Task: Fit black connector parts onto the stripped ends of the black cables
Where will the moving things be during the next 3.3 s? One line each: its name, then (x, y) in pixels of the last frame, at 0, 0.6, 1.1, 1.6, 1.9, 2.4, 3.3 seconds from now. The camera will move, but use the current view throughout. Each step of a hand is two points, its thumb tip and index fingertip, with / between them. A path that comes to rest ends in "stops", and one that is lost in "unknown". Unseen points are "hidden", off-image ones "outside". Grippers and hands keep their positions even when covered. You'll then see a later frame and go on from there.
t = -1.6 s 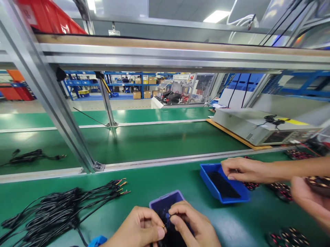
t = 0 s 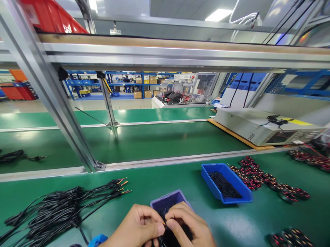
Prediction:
small black connector part: (166, 222) (166, 222) (164, 225) (163, 224) (168, 227) (166, 234) (163, 230)
left hand: (167, 225)/(164, 230) (166, 222)/(159, 228) (161, 226)/(159, 231) (168, 225)/(159, 230) (166, 233)/(161, 230) (154, 238)/(160, 233) (166, 225)/(158, 226)
right hand: (169, 215)/(166, 223) (170, 217)/(162, 215) (167, 218)/(158, 215) (167, 217)/(158, 219) (171, 217)/(167, 229) (168, 223)/(165, 234) (168, 224)/(163, 229)

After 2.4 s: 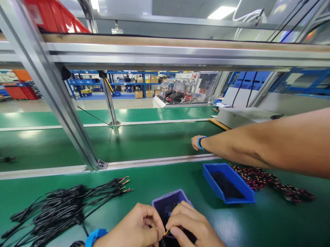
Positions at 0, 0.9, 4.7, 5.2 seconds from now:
black cable with stripped ends: (162, 241) (164, 236) (58, 151) (58, 151)
black cable with stripped ends: hidden hidden (66, 192) outside
left hand: (157, 236)/(162, 231) (168, 224)/(160, 224) (88, 174)/(83, 181) outside

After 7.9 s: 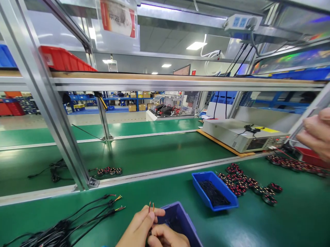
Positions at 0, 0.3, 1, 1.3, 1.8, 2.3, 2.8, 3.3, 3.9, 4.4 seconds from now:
black cable with stripped ends: (150, 230) (155, 231) (152, 226) (148, 224) (148, 225) (147, 223) (145, 219) (145, 221) (147, 223) (148, 224)
small black connector part: hidden hidden hidden (163, 224) (168, 224) (167, 222) (167, 221) (165, 218) (170, 220) (166, 224)
left hand: (155, 207)/(162, 211) (160, 205)/(160, 215) (163, 217)/(160, 226) (164, 222)/(158, 231) (165, 224)/(160, 233) (165, 219)/(161, 230) (164, 212)/(162, 224) (165, 215)/(163, 224) (165, 218)/(163, 229) (166, 219)/(164, 229)

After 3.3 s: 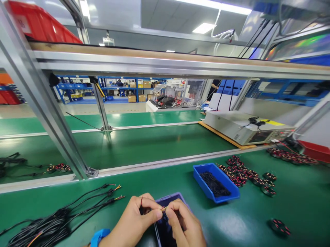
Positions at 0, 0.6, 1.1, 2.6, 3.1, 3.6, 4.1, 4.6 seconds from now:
black cable with stripped ends: (146, 213) (147, 214) (149, 215) (154, 213) stops
small black connector part: (166, 209) (171, 211) (167, 215) (161, 199) (164, 195) (160, 191) (156, 191) (157, 192)
left hand: (166, 208)/(164, 215) (167, 211)/(164, 219) (168, 211)/(165, 220) (160, 202)/(156, 202) (157, 190)/(160, 202) (157, 197)/(158, 207) (166, 209)/(162, 216) (168, 212)/(163, 217)
right hand: (169, 207)/(166, 216) (174, 203)/(171, 215) (170, 207)/(167, 218) (170, 225)/(166, 225) (172, 220)/(163, 223) (176, 203)/(173, 204) (180, 207)/(176, 205) (179, 210)/(176, 210)

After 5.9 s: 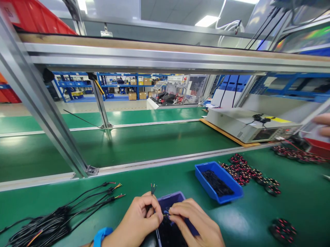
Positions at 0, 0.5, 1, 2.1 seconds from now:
black cable with stripped ends: (148, 211) (146, 227) (145, 229) (145, 229)
right hand: (175, 211)/(170, 216) (170, 217)/(167, 214) (172, 205)/(167, 204) (174, 214)/(169, 211)

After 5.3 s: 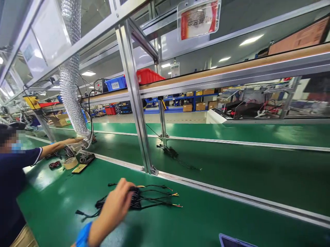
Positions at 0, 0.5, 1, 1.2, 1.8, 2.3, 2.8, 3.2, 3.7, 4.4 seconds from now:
black cable with stripped ends: hidden (139, 203) outside outside outside outside (221, 245) outside outside outside
left hand: (130, 192)/(134, 189) (140, 176)/(141, 177) outside outside outside outside outside outside outside outside

